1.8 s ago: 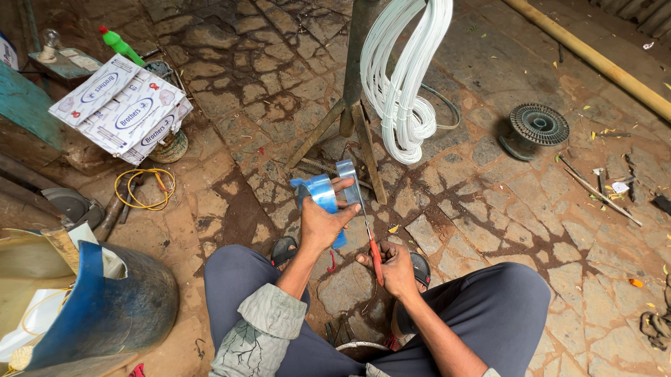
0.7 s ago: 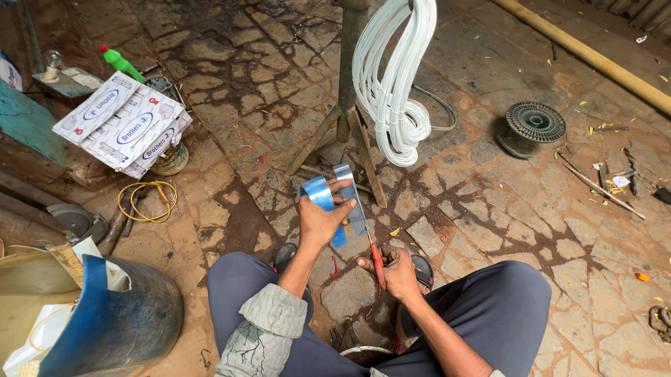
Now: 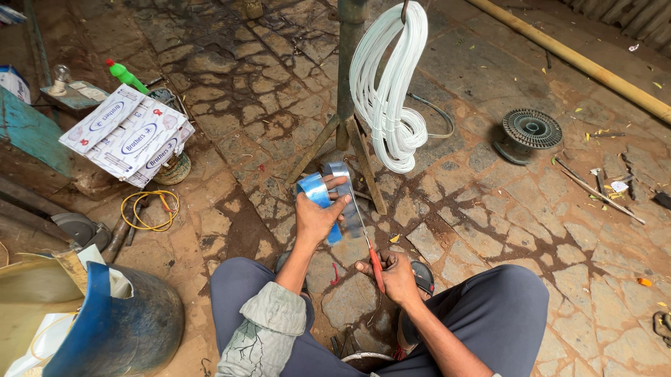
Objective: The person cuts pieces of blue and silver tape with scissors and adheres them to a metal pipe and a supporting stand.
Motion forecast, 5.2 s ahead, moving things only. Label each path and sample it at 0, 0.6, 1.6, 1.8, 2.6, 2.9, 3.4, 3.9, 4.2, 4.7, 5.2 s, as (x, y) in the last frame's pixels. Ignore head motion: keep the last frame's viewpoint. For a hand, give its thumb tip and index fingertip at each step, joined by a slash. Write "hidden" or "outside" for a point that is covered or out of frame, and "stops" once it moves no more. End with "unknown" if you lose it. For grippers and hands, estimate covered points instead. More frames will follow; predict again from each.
bunch of blue plastic strips: (316, 193) (324, 207) (313, 196) (312, 195) (322, 210) (312, 195) (319, 205) (316, 195) (314, 199) (318, 206) (324, 215)
translucent silvery plastic strip: (347, 199) (354, 209) (344, 225) (346, 210) (353, 209) (343, 206) (345, 197) (346, 200) (348, 207) (353, 223) (355, 220)
left hand: (348, 200)/(340, 180) (357, 213)/(349, 192) (342, 201)/(340, 191) (344, 204)/(340, 188) (356, 219)/(347, 200) (343, 201)/(337, 184) (351, 213)/(342, 194) (347, 202)/(338, 185) (346, 204)/(336, 186) (352, 216)/(342, 192) (358, 228)/(348, 200)

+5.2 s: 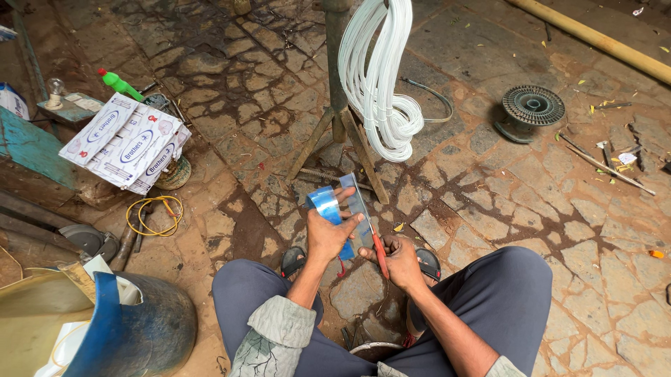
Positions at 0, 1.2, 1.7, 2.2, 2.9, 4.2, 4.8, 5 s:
red-handled scissors: (375, 237) (373, 237) (348, 251) (348, 240) (368, 219) (354, 261) (339, 222) (352, 220)
bunch of blue plastic strips: (326, 206) (257, 190) (254, 197) (253, 201) (298, 210) (250, 205) (261, 208) (273, 211)
translucent silvery plastic strip: (358, 209) (372, 274) (341, 269) hidden hidden (344, 267) stops
translucent silvery plastic strip: hidden hidden hidden (266, 176) (321, 202) (269, 185) (291, 203) (307, 219)
left hand: (361, 217)/(349, 189) (260, 187)/(282, 181) (256, 185)/(260, 180) (275, 184)/(270, 183) (323, 206)/(319, 207) (273, 192)/(272, 192) (295, 202)/(286, 195) (305, 198)/(297, 192)
right hand: (363, 252)/(382, 258) (367, 249)/(367, 248) (348, 256)/(353, 257) (349, 251)/(352, 247) (361, 230)/(359, 226) (355, 267)/(359, 265) (329, 236)/(331, 237) (340, 236)/(345, 244)

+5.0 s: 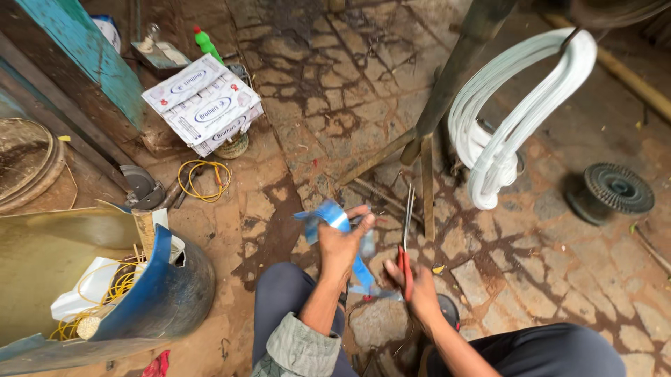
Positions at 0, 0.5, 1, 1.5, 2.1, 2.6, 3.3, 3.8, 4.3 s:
red-handled scissors: (404, 251) (417, 271) (399, 276) (409, 285) (400, 281) (405, 284) stops
bunch of blue plastic strips: (334, 219) (358, 222) (363, 226) (373, 226) (361, 219) (366, 222) (362, 218) (359, 217) (368, 222)
translucent silvery plastic strip: (367, 239) (392, 224) (393, 227) (401, 221) (389, 214) (394, 215) (391, 214) (387, 209) (398, 218)
left hand: (372, 217)/(364, 208) (393, 235)/(386, 222) (397, 239)/(394, 223) (408, 238)/(403, 224) (394, 233)/(392, 218) (397, 233)/(396, 219) (395, 232)/(393, 216) (393, 228)/(388, 214) (402, 233)/(401, 219)
right hand: (388, 264)/(388, 272) (402, 280)/(399, 282) (389, 288)/(385, 291) (397, 298)/(397, 298) (391, 298)/(387, 295) (393, 299)/(392, 297) (390, 303)/(390, 298) (395, 306)/(397, 296) (394, 306)/(399, 300)

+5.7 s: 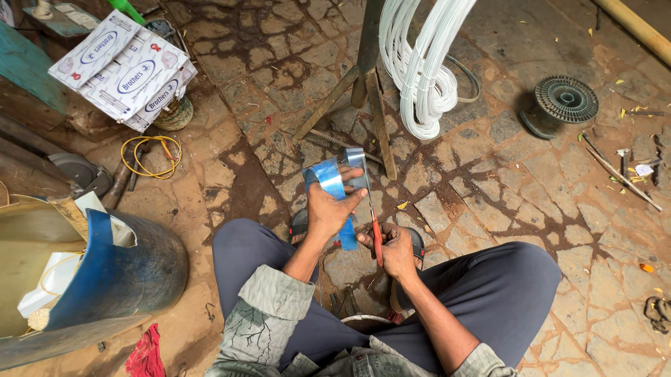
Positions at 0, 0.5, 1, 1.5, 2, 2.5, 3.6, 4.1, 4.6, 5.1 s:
bunch of blue plastic strips: (329, 180) (322, 173) (328, 181) (321, 177) (328, 183) (318, 169) (317, 168) (320, 182) (326, 182) (316, 170)
translucent silvery plastic strip: (356, 169) (353, 176) (356, 181) (352, 182) (356, 183) (349, 175) (350, 164) (352, 189) (356, 190) (350, 190)
left hand: (364, 192)/(359, 173) (356, 183)/(352, 165) (363, 192)/(356, 173) (354, 185)/(348, 165) (362, 194)/(355, 174) (354, 179)/(347, 162) (351, 178)/(348, 162) (354, 186)/(349, 168) (359, 193)/(351, 171) (351, 180)/(346, 163)
right hand: (359, 238)/(367, 241) (357, 244)/(372, 252) (360, 241)/(374, 249) (356, 248)/(372, 255) (358, 244)/(377, 254) (356, 248)/(374, 257) (355, 249)/(375, 258) (356, 247)/(372, 255) (358, 244)/(375, 252) (356, 248)/(376, 258)

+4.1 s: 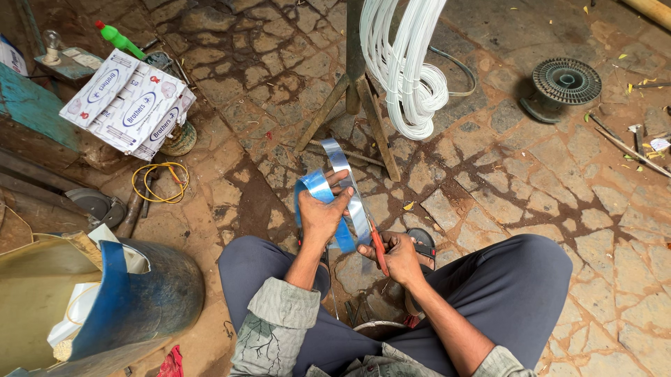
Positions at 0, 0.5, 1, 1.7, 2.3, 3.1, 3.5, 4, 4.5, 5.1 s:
red-handled scissors: (374, 234) (376, 230) (374, 233) (375, 230) (377, 227) (393, 215) (386, 217) (362, 240) (359, 235) (360, 207)
bunch of blue plastic strips: (318, 190) (323, 189) (312, 179) (317, 186) (331, 192) (336, 191) (297, 192) (274, 181) (267, 178) (288, 178)
translucent silvery plastic strip: (349, 194) (353, 195) (348, 195) (351, 200) (360, 201) (363, 203) (366, 223) (387, 243) (381, 238) (373, 238)
left hand: (350, 190)/(344, 174) (356, 196)/(346, 176) (347, 185)/(341, 169) (352, 193)/(343, 171) (363, 203)/(354, 175) (368, 206)/(361, 177) (325, 184)/(316, 172) (252, 166)/(286, 158) (254, 166)/(280, 161) (313, 169)/(312, 171)
right hand: (362, 250)/(378, 256) (363, 247)/(381, 253) (361, 251)/(383, 259) (362, 249)/(383, 255) (363, 244)/(380, 250) (374, 229)/(382, 226) (370, 219)/(373, 216) (362, 239)/(364, 239) (358, 233)/(362, 231) (347, 209)/(352, 209)

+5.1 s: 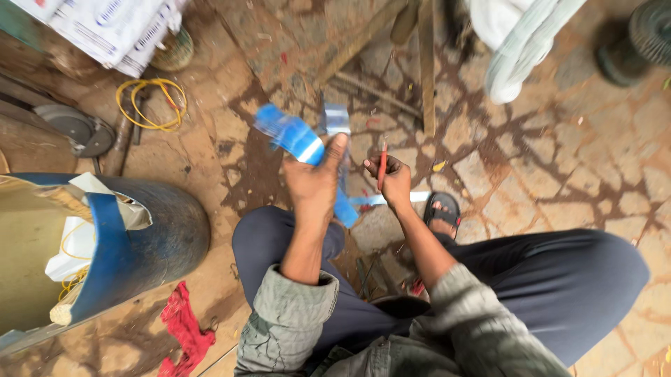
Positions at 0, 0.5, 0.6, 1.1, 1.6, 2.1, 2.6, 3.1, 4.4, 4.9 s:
red-handled scissors: (383, 162) (450, 151) (454, 153) (409, 216) (407, 215) (416, 212) (417, 219) stops
bunch of blue plastic strips: (302, 143) (359, 171) (359, 166) (334, 150) (339, 160) (361, 173) (360, 160) (368, 170) (358, 148) (362, 159)
translucent silvery plastic strip: (337, 124) (404, 178) (403, 189) (375, 141) (378, 150) (401, 153) (399, 162) (405, 164) (400, 174) (405, 173)
left hand: (340, 135)/(336, 134) (400, 178)/(383, 154) (398, 176)/(386, 153) (387, 164)/(380, 140) (388, 169)/(381, 145) (406, 183)/(400, 158) (406, 179)/(400, 152) (413, 191)/(410, 163) (403, 168)/(395, 138) (408, 175)/(404, 148)
right hand: (367, 164)/(372, 163) (412, 168)/(415, 160) (420, 172)/(422, 169) (391, 235)/(402, 237) (388, 235)/(405, 239) (394, 230)/(413, 237) (397, 235)/(411, 241) (397, 232)/(415, 240) (394, 236)/(413, 248) (397, 235)/(415, 243)

